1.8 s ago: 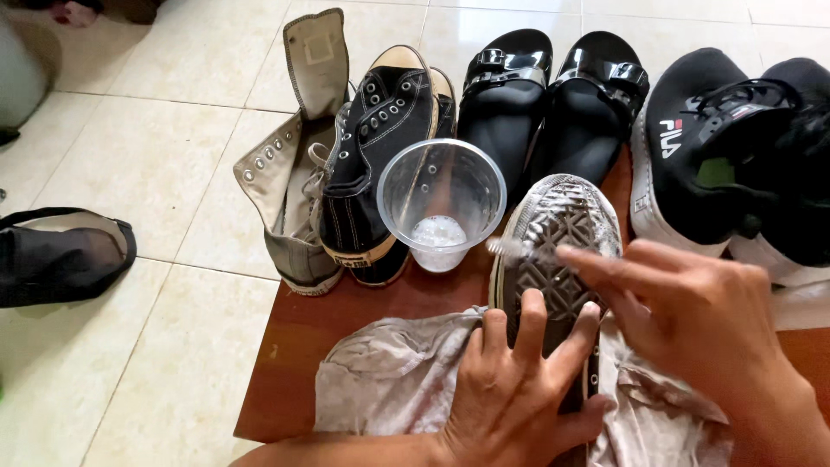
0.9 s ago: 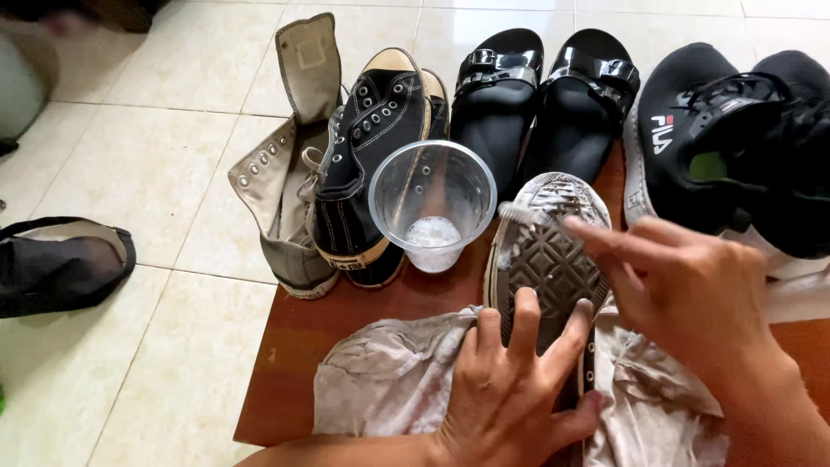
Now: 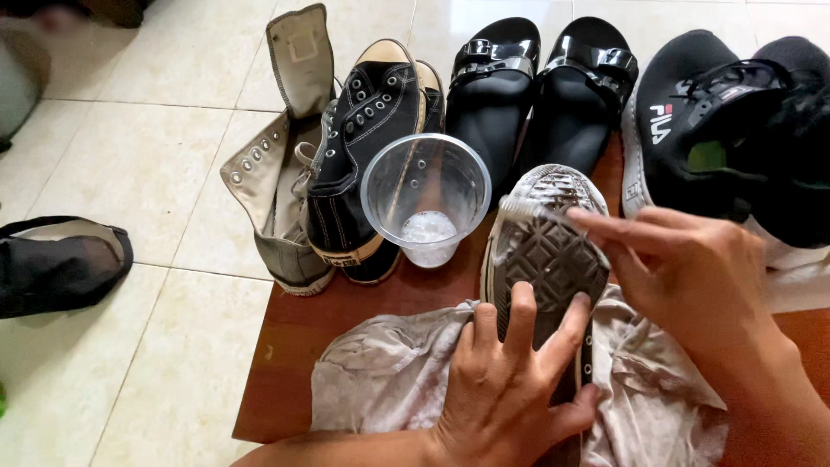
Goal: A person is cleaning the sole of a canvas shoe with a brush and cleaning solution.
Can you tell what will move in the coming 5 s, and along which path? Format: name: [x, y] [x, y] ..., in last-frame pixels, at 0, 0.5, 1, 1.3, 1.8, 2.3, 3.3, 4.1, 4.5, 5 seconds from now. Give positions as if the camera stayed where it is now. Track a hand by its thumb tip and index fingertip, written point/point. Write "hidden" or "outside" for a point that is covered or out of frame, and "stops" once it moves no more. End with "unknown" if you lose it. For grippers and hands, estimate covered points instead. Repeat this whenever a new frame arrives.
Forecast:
clear plastic toothbrush: [568, 217] [564, 225] [564, 237] [554, 250] [594, 223] [581, 240] [583, 237] [626, 205] [589, 216] [620, 213]
right hand: [600, 236]/[574, 213] [592, 247]/[565, 223] [600, 253]/[571, 228] [590, 262]/[566, 236] [620, 240]/[597, 218] [618, 259]/[593, 233] [618, 255]/[593, 229] [642, 233]/[636, 205] [613, 245]/[596, 214] [645, 241]/[630, 217]

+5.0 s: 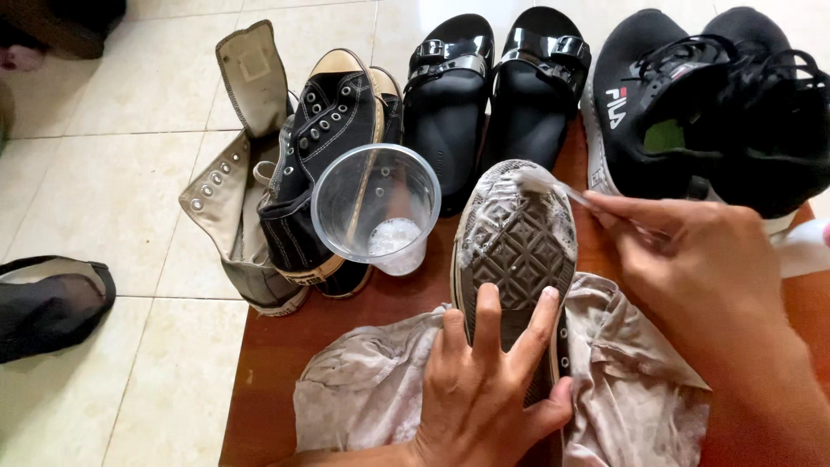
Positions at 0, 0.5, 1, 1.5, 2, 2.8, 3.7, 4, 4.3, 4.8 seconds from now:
clear plastic toothbrush: [581, 200] [609, 225] [573, 262] [597, 275] [587, 257] [561, 258] [551, 251] [550, 252] [568, 243] [584, 231]
left hand: [567, 381]/[554, 292] [567, 384]/[555, 292] [568, 381]/[553, 293] [567, 382]/[551, 292] [568, 381]/[551, 291] [594, 378]/[555, 338] [536, 435]/[548, 390] [538, 439]/[550, 388] [551, 444]/[537, 400] [553, 443]/[535, 398]
right hand: [607, 225]/[591, 202] [633, 248]/[611, 225] [584, 289]/[580, 283] [607, 305]/[623, 335] [610, 285]/[596, 286] [589, 264]/[576, 261] [582, 253]/[607, 269] [579, 259]/[607, 273] [587, 258]/[607, 269] [605, 244]/[628, 262]

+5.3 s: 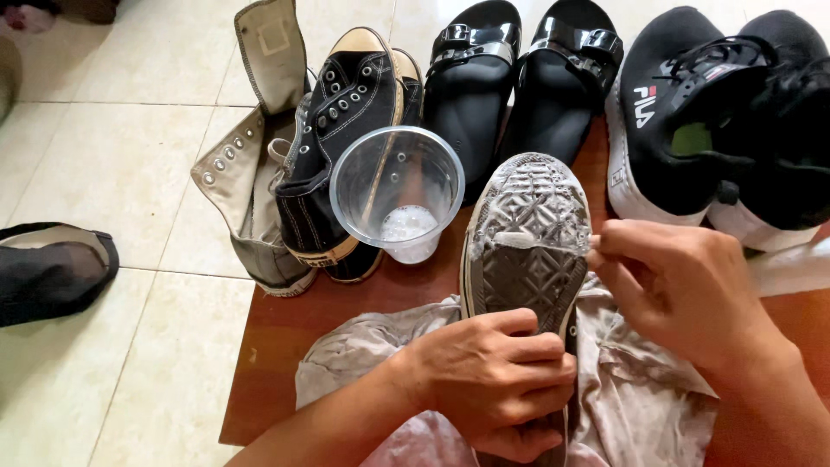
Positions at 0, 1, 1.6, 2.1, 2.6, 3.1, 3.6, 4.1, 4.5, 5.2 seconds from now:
clear plastic toothbrush: [573, 244] [562, 248] [582, 231] [588, 227] [570, 198] [434, 188] [410, 210] [427, 190] [504, 180] [522, 207]
black canvas shoe with soapy brown sole: [521, 306] [523, 305] [523, 303] [524, 304] [529, 301] [546, 304] [545, 303] [538, 302] [532, 293] [522, 302]
left hand: [568, 432]/[548, 391] [573, 425]/[551, 391] [572, 424]/[550, 390] [575, 421]/[549, 391] [578, 411]/[551, 392] [582, 385]/[606, 375] [580, 379]/[608, 370] [574, 383]/[581, 376] [572, 377]/[559, 379] [571, 392]/[551, 382]
right hand: [607, 253]/[631, 271] [600, 250]/[617, 270] [609, 242]/[628, 264] [616, 236]/[624, 249] [659, 227]/[619, 194] [494, 161]/[490, 190] [449, 193]/[443, 186] [426, 189]/[439, 208] [553, 229]/[532, 175] [588, 307]/[570, 228]

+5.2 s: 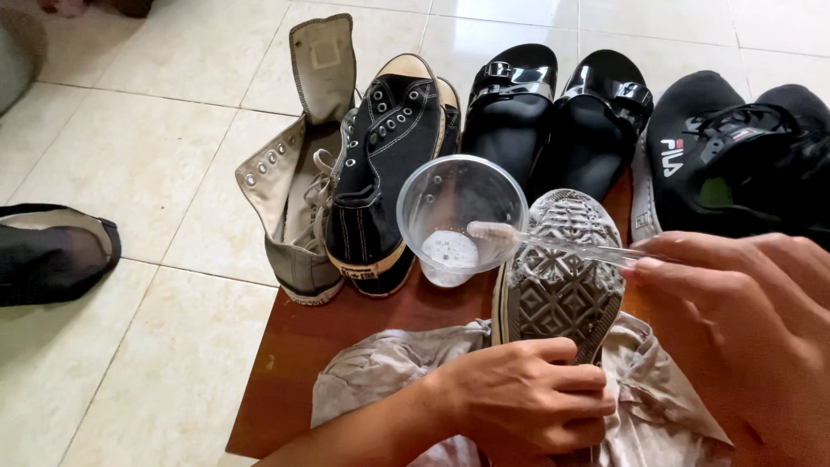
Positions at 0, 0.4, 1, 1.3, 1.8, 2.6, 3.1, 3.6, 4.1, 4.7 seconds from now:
clear plastic toothbrush: [581, 249] [584, 251] [596, 250] [640, 279] [639, 266] [595, 297] [624, 280] [609, 311] [655, 295] [633, 309]
left hand: [600, 433]/[577, 421] [603, 434]/[576, 423] [610, 442]/[576, 426] [606, 437]/[572, 428] [610, 451]/[572, 428] [613, 462]/[579, 427] stops
right hand: [647, 352]/[625, 273] [625, 265]/[640, 312] [632, 271]/[631, 244] [683, 294]/[656, 262] [647, 284]/[647, 263] [621, 303]/[618, 280] [637, 300]/[636, 279] [637, 320]/[634, 298] [673, 305]/[664, 281] [660, 322]/[643, 292]

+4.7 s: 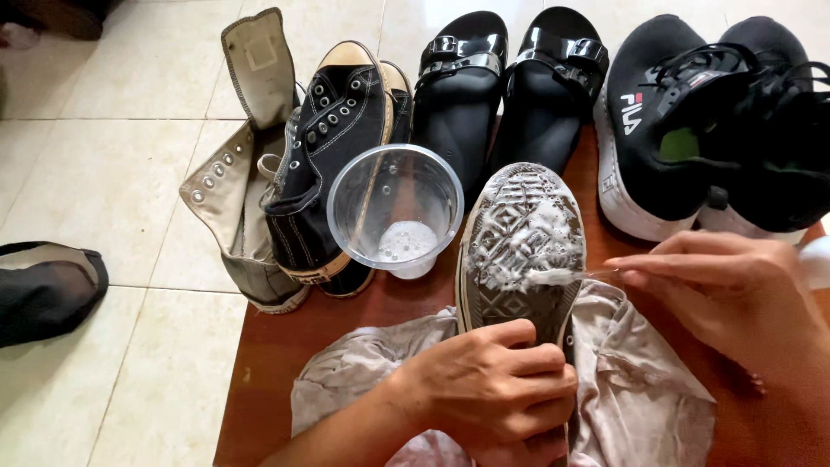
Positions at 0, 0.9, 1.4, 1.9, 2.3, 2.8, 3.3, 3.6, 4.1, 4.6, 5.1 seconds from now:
clear plastic toothbrush: [602, 274] [595, 274] [605, 270] [589, 281] [585, 282] [628, 254] [570, 288] [572, 270] [575, 259] [585, 252] [560, 272]
left hand: [582, 433]/[557, 398] [583, 439]/[547, 403] [583, 441]/[550, 399] [582, 439]/[552, 399] [581, 438]/[550, 398] [579, 434]/[550, 400] [582, 436]/[550, 400] [581, 433]/[550, 400] [567, 452]/[550, 395] [496, 355]/[484, 323] [473, 373]/[509, 344]
right hand: [629, 284]/[611, 256] [608, 277]/[624, 287] [619, 272]/[633, 278] [599, 281]/[615, 286] [602, 275]/[617, 285] [635, 256]/[643, 265] [586, 281]/[596, 282] [586, 266]/[593, 268] [587, 262]/[601, 268] [598, 259]/[615, 267] [584, 261]/[597, 272]

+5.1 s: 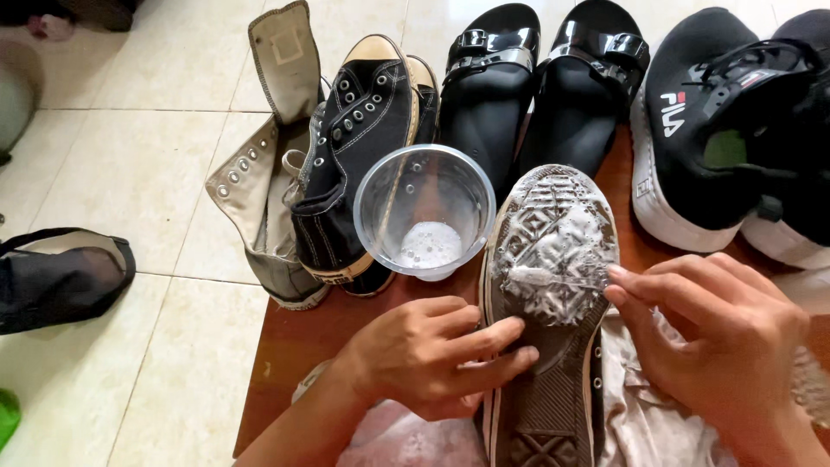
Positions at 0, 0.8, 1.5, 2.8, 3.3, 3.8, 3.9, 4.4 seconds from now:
clear plastic toothbrush: [586, 283] [609, 249] [579, 228] [566, 250] [601, 241] [576, 257] [587, 243] [606, 238]
black canvas shoe with soapy brown sole: [546, 322] [539, 335] [539, 346] [541, 355] [541, 362] [536, 361] [535, 363] [536, 368]
left hand: [492, 383]/[531, 356] [491, 379]/[525, 354] [510, 348]/[520, 339] [511, 354]/[524, 341] [509, 361]/[518, 349] stops
right hand: [613, 273]/[626, 284] [622, 254]/[630, 259] [590, 224]/[608, 239] [593, 245]/[605, 252] [610, 252]/[624, 251] [600, 256]/[614, 263] [609, 250]/[622, 256] [620, 250]/[625, 256]

